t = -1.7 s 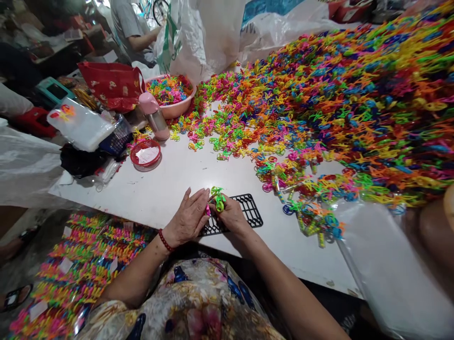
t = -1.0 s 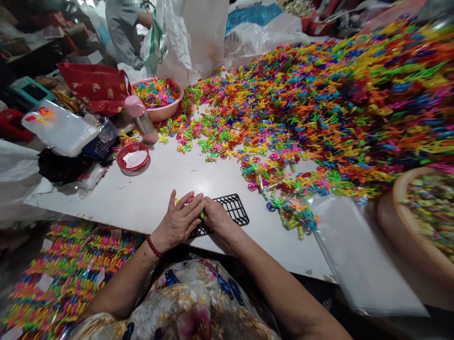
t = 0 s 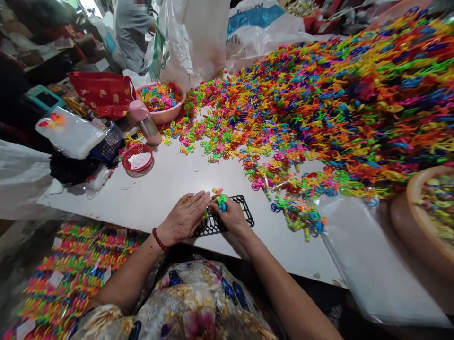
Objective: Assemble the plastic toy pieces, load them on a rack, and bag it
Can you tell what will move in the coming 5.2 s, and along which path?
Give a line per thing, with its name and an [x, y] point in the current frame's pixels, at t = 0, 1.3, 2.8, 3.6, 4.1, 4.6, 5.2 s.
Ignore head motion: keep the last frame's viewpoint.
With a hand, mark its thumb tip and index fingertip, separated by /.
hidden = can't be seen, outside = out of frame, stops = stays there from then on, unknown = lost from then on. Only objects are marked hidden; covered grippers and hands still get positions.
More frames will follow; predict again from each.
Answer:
orange and red toy bicycle: hidden hidden hidden hidden [260, 172] [228, 203] [225, 210]
left hand: [201, 215]/[212, 198] [211, 216]/[219, 202] [215, 217]/[218, 205] [220, 219]/[226, 202] [218, 218]/[225, 195] [211, 212]/[224, 195] [219, 219]/[227, 201]
right hand: [214, 203]/[212, 203] [251, 184]/[252, 177] [240, 192]/[236, 190] [218, 207]/[212, 205] [254, 175]/[254, 175] [222, 205]/[219, 206] [236, 195]/[228, 189]

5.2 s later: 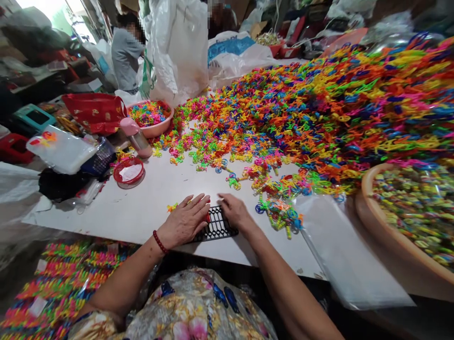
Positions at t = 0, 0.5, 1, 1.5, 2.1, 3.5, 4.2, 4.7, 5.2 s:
black plastic grid rack: [210, 224] [206, 223] [206, 223] [202, 226] [199, 229] [208, 230] [208, 228] [203, 229] [207, 229]
green and blue toy bicycle: [233, 180] [236, 179] [233, 190] [221, 200] [214, 212] hidden hidden hidden hidden
orange and blue toy bicycle: hidden hidden hidden hidden [294, 221] hidden [245, 210] [217, 220] hidden
left hand: [206, 223]/[212, 205] [200, 213]/[209, 195] [209, 200]/[218, 191] [212, 203]/[217, 203] [212, 205]/[215, 197] [214, 224]/[215, 217] [214, 221]/[223, 214] [214, 221]/[228, 205] [217, 227]/[223, 213]
right hand: [222, 200]/[215, 195] [243, 184]/[237, 181] [229, 194]/[229, 191] [218, 205]/[216, 199] [217, 219]/[210, 211] [239, 216]/[236, 211] [238, 214]/[237, 210] [219, 220]/[212, 217] [266, 216]/[268, 216]

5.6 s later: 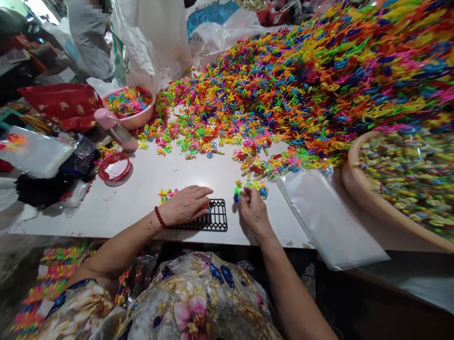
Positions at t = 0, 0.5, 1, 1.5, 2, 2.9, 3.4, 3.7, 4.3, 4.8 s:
green toy bicycle with dark blue wheel: [238, 193] [218, 202] [213, 209] hidden hidden hidden hidden hidden hidden hidden
green and yellow toy bicycle: hidden [251, 192] [251, 192] [254, 190] [222, 205] [218, 210] [219, 211] hidden hidden hidden
green toy bicycle with red and blue wheels: hidden [260, 192] [260, 192] [260, 192] [260, 192] [260, 192] [260, 192] [260, 192] [226, 207] [217, 203]
left hand: [209, 212]/[207, 205] [209, 211]/[219, 190] [210, 220]/[218, 196] [215, 218]/[215, 207] [213, 211]/[224, 196] [217, 216]/[226, 197] [220, 215]/[223, 200] [220, 214]/[226, 198] [219, 214]/[227, 193] [218, 213]/[222, 192]
right hand: [243, 194]/[242, 190] [216, 203]/[211, 203] [221, 205]/[217, 200] [254, 194]/[255, 192] [220, 207]/[214, 204] [222, 209]/[215, 207] [222, 206]/[218, 204] [264, 196]/[263, 197] [224, 209]/[218, 202] [217, 205]/[213, 202]

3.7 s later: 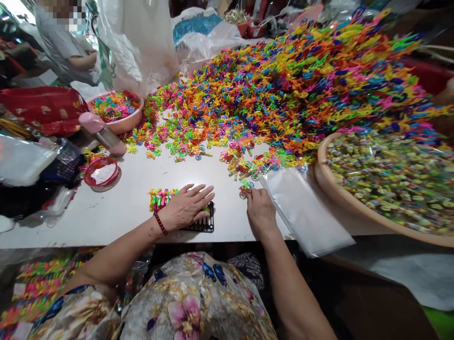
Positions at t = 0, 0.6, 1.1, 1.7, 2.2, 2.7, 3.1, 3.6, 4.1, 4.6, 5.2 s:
black plastic grid rack: [185, 219] [187, 220] [185, 217] [182, 209] [186, 206] [188, 208] [186, 207] [186, 205] [186, 205] [186, 203] [195, 200]
green toy bicycle with red and blue wheels: [246, 190] [215, 205] [207, 202] [203, 187] hidden hidden hidden hidden hidden hidden hidden
bright green toy bicycle: hidden hidden hidden hidden hidden [246, 169] [254, 178] [241, 176] [209, 179] [206, 184] hidden
left hand: [209, 212]/[214, 197] [208, 212]/[215, 192] [207, 211]/[211, 191] [168, 203]/[165, 181] [177, 200]/[169, 180] [207, 193]/[206, 181] [205, 198]/[207, 182] [204, 200]/[204, 185] [204, 201]/[206, 184] [205, 200]/[210, 175] [217, 188]/[213, 162]
right hand: [250, 194]/[250, 194] [213, 207]/[207, 201] [207, 204]/[203, 202] [202, 197]/[202, 188] [215, 183]/[213, 177] [243, 173]/[245, 173] [252, 181]/[252, 177] [232, 174]/[231, 173] [206, 181]/[201, 181] [206, 183]/[200, 182] [245, 203]/[245, 199]

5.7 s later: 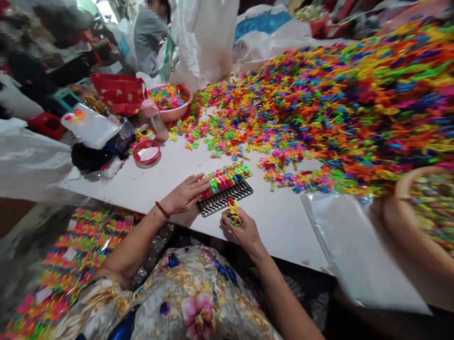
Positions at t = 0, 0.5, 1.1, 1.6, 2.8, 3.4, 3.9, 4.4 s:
yellow toy bicycle with red wheels: [234, 213] [206, 211] [207, 212] [206, 213] [213, 214] [210, 214] [211, 214] hidden
left hand: [201, 197]/[213, 186] [200, 197]/[213, 184] [204, 199]/[216, 186] [203, 198]/[217, 187] [204, 199]/[217, 187] [205, 199]/[217, 185] [207, 206]/[214, 189] [210, 215]/[217, 201]
right hand: [222, 216]/[225, 216] [205, 215]/[202, 216] [207, 215]/[203, 214] [206, 215]/[203, 215] [209, 217]/[208, 219] [206, 216]/[203, 215] [214, 214]/[209, 209] [272, 186]/[271, 189]

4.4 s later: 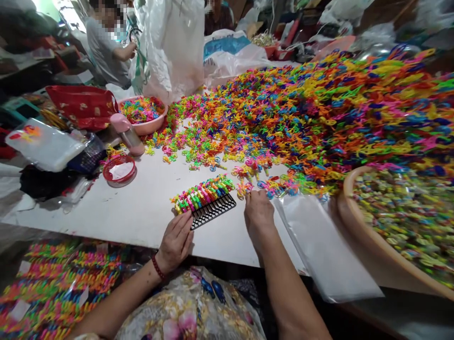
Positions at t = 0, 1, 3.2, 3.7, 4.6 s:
orange and pink toy bicycle: [245, 190] [185, 218] hidden hidden hidden
pink and blue toy bicycle: hidden [266, 191] [266, 191] [266, 189] [253, 199]
left hand: [190, 233]/[196, 219] [181, 230]/[180, 214] [190, 227]/[200, 216] [191, 225]/[193, 209] [189, 224]/[195, 208]
right hand: [248, 194]/[248, 197] [186, 224]/[183, 218] [194, 221]/[187, 215] [256, 193]/[259, 194] [243, 203]/[244, 202]

